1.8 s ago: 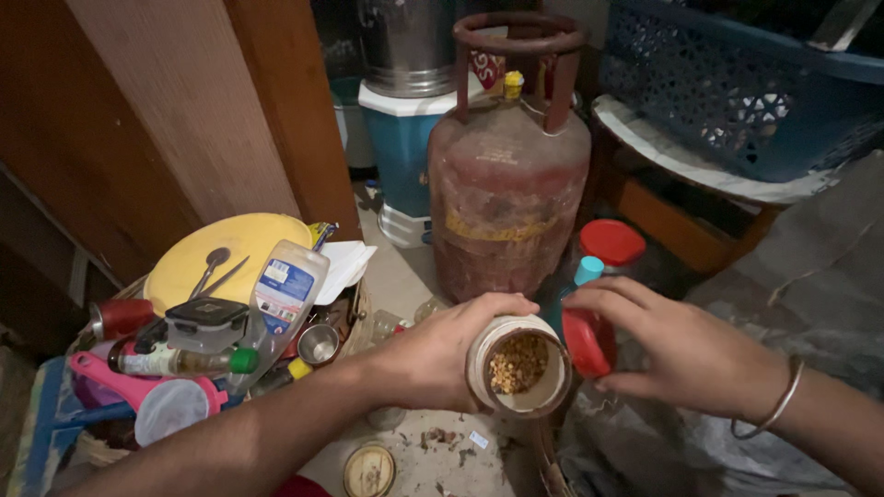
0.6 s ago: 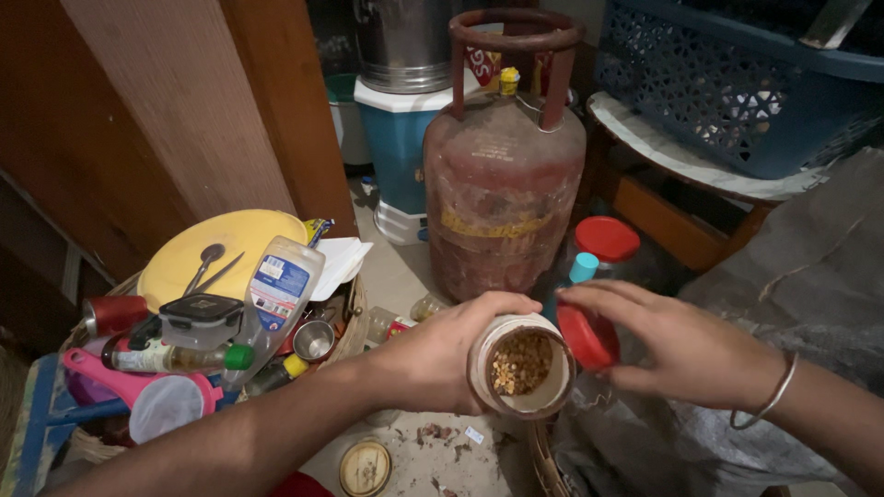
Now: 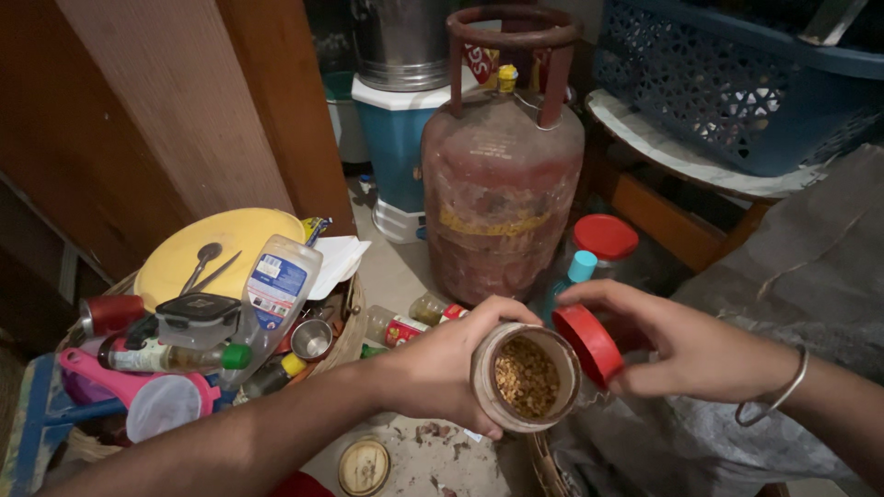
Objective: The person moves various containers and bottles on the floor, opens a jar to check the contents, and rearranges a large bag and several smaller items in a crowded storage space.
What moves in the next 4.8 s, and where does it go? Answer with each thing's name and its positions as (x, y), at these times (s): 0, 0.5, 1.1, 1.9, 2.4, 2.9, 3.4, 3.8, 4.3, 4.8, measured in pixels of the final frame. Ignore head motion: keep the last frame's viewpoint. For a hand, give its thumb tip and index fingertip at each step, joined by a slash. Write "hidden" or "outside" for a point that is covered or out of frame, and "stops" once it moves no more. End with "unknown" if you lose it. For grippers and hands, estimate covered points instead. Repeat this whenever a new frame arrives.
white plastic jar: (519, 373) (534, 401) (506, 369) (500, 377) (502, 377) (501, 376) (508, 379) (511, 377) (510, 376) (514, 367)
red jar lid: (588, 345) (590, 357) (586, 339) (541, 366) (542, 364) (541, 372) (551, 369) (552, 370) (546, 363) (553, 347)
left hand: (495, 441)/(535, 322) (518, 453)/(556, 340) (507, 423)/(523, 322) (506, 443)/(503, 323) (498, 442)/(506, 330) (492, 427)/(510, 334) (505, 437)/(518, 330) (504, 425)/(516, 331) (507, 425)/(518, 326) (513, 424)/(522, 320)
right hand: (617, 386)/(558, 305) (619, 399)/(556, 319) (606, 390)/(557, 306) (556, 412)/(519, 319) (549, 409)/(530, 316) (540, 366)/(547, 349) (551, 418)/(526, 325) (545, 343)/(542, 344) (541, 383)/(544, 344) (534, 379)/(546, 315)

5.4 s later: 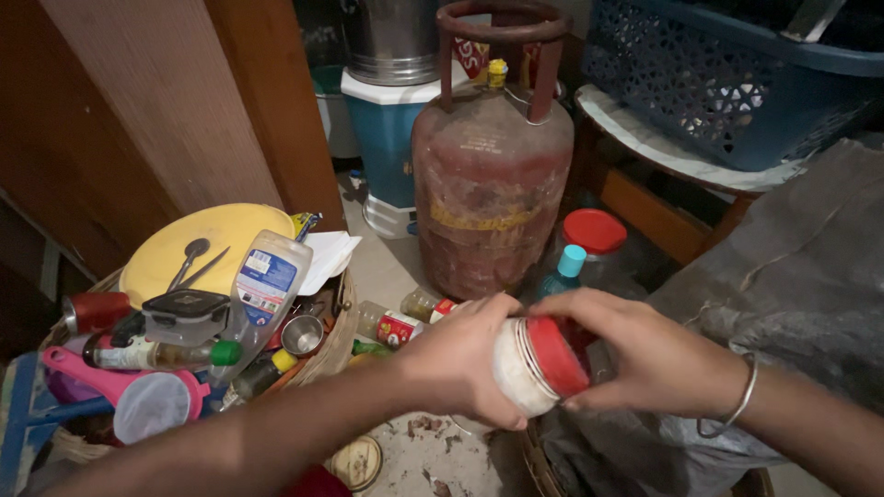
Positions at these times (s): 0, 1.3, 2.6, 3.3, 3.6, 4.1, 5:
white plastic jar: (517, 369) (536, 364) (541, 344) (506, 310) (492, 302) (502, 313) (549, 307)
red jar lid: (558, 356) (570, 362) (583, 337) (579, 283) (585, 288) (574, 294) (612, 320)
left hand: (516, 425)/(518, 310) (525, 395)/(550, 311) (559, 407)/(553, 297) (474, 261)/(526, 289) (455, 254)/(503, 289) (467, 262)/(516, 286) (541, 339)/(517, 240)
right hand: (565, 405)/(534, 309) (571, 331)/(576, 327) (558, 377)/(575, 285) (558, 314)/(569, 238) (575, 347)/(555, 248) (559, 338)/(547, 257) (599, 258)/(564, 318)

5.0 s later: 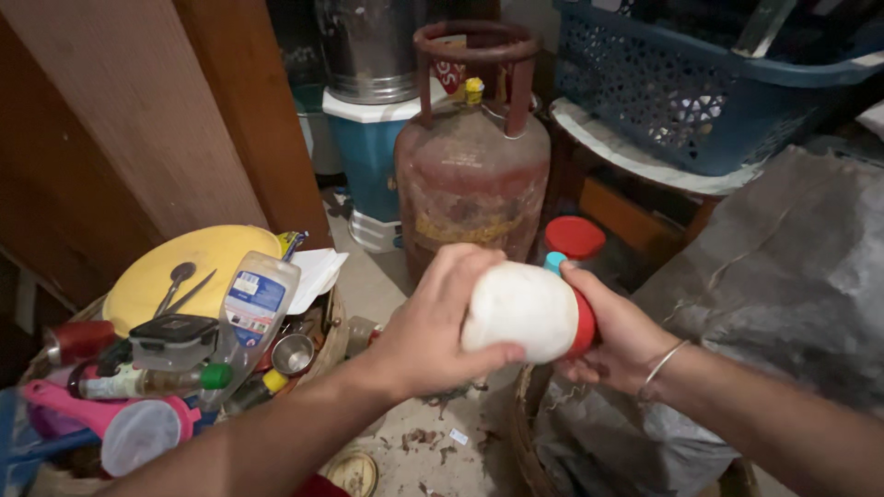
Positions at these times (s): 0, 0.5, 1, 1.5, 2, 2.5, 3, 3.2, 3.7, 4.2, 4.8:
white plastic jar: (522, 313) (515, 314) (531, 312) (752, 109) outside (872, 140) outside outside (823, 373) outside (783, 295)
red jar lid: (583, 323) (575, 284) (596, 319) (869, 127) outside (875, 56) outside outside outside outside (872, 207)
large grey woven sack of scrap: (732, 331) (732, 331) (732, 331) (732, 331) (732, 331) (732, 331) (732, 331) (732, 331) (742, 460) (754, 457) (751, 480)
left hand: (514, 345)/(488, 251) (472, 258)/(523, 291) (522, 371)/(501, 255) (510, 373)/(510, 278) (520, 395)/(534, 319) (523, 402)/(537, 333) (520, 399)/(531, 345) (576, 385)/(585, 336) (676, 320)/(725, 298) (716, 397)/(713, 395) outside/(671, 486)
right hand: (568, 264)/(538, 323) (561, 286)/(558, 253) (578, 262)/(551, 311) (802, 150)/outside outside (847, 94)/(870, 34) outside outside outside/(870, 226) outside (784, 243)/(852, 139)

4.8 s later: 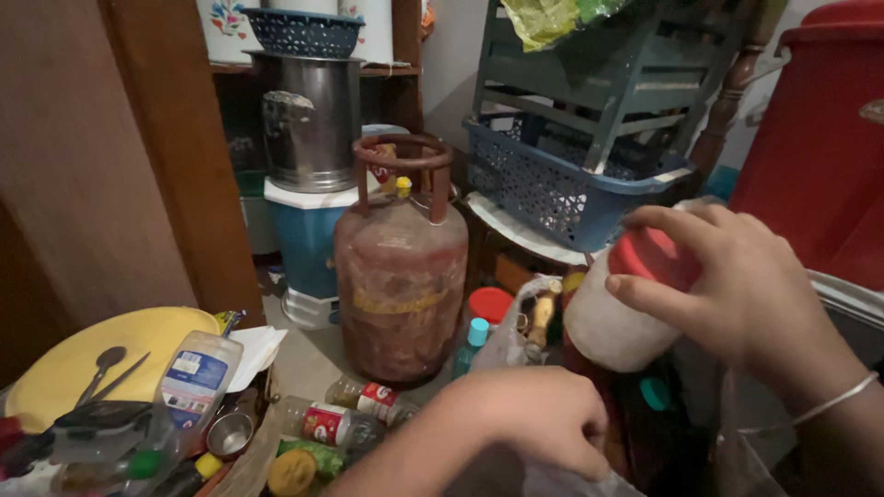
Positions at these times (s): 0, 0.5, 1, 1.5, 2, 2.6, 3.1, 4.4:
white plastic jar: (622, 315) (619, 285) (580, 284) (565, 295) (563, 294) (569, 300) (568, 295) (507, 252)
red jar lid: (653, 261) (669, 222) (635, 251) (625, 275) (623, 273) (632, 286) (644, 285) (514, 468)
large grey woven sack of scrap: (628, 449) (594, 427) (594, 427) (594, 427) (594, 427) (594, 427) (594, 427) (560, 378)
left hand: (600, 478)/(578, 460) (581, 311)/(547, 249) (527, 263)/(565, 263) (517, 257)/(567, 279) (516, 255)/(563, 275) (524, 261)/(564, 276) (520, 258)/(565, 274) (498, 234)/(458, 202)
right hand: (614, 283)/(642, 223) (660, 227)/(678, 211) (632, 282)/(639, 219) (622, 317)/(623, 216) (619, 304)/(624, 212) (638, 324)/(628, 239) (643, 340)/(617, 242) outside/(484, 436)

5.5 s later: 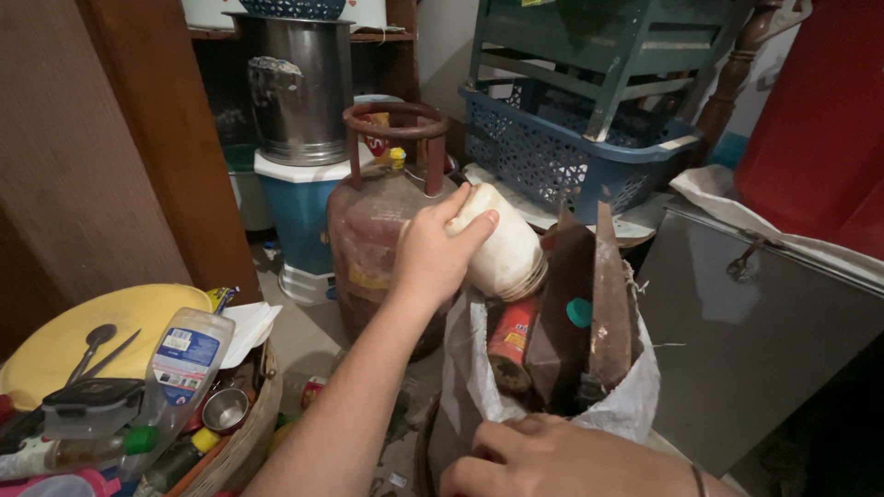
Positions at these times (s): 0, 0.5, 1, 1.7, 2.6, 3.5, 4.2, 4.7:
white plastic jar: (497, 244) (501, 241) (514, 237) (549, 226) (541, 227) (522, 230) (477, 227) (487, 251)
red jar lid: hidden hidden hidden outside outside (495, 493) (528, 483) (535, 466)
large grey woven sack of scrap: (546, 400) (547, 402) (548, 405) (549, 403) (559, 401) (560, 395) (558, 383) (561, 379)
left hand: (494, 217)/(467, 185) (515, 234)/(480, 186) (534, 245)/(484, 160) (565, 273)/(525, 153) (560, 266)/(506, 158) (540, 236)/(472, 174) (418, 206)/(473, 196) (438, 218)/(498, 216)
right hand: outside/(459, 487) outside/(460, 487) outside/(462, 494) outside/(470, 490) outside/(474, 473) outside/(479, 465) (552, 496)/(501, 446) (555, 493)/(505, 432)

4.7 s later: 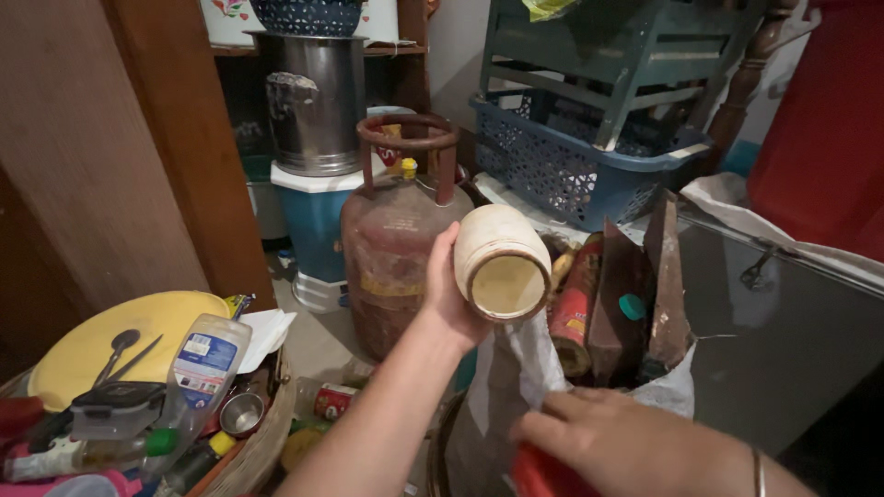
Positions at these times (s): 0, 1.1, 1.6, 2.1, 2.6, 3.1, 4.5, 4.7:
white plastic jar: (500, 260) (521, 265) (524, 269) (528, 274) (542, 281) (541, 276) (396, 311) (271, 305)
red jar lid: (548, 472) (700, 330) (734, 324) (784, 343) (653, 279) (604, 280) (419, 273) (294, 276)
large grey woven sack of scrap: (573, 387) (627, 385) (647, 391) (658, 398) (652, 414) stops
left hand: (452, 228)/(510, 225) (467, 237)/(487, 243) (472, 237)/(493, 245) (478, 241)/(496, 248) (492, 249)/(509, 258) (514, 256)/(531, 253) (396, 372)/(371, 266) (281, 362)/(236, 274)
right hand: outside/(518, 437) (671, 345)/(690, 298) (704, 324)/(750, 300) (757, 325)/(804, 322) (632, 315)/(658, 239) (591, 310)/(598, 241) (413, 272)/(427, 247) (347, 303)/(359, 264)

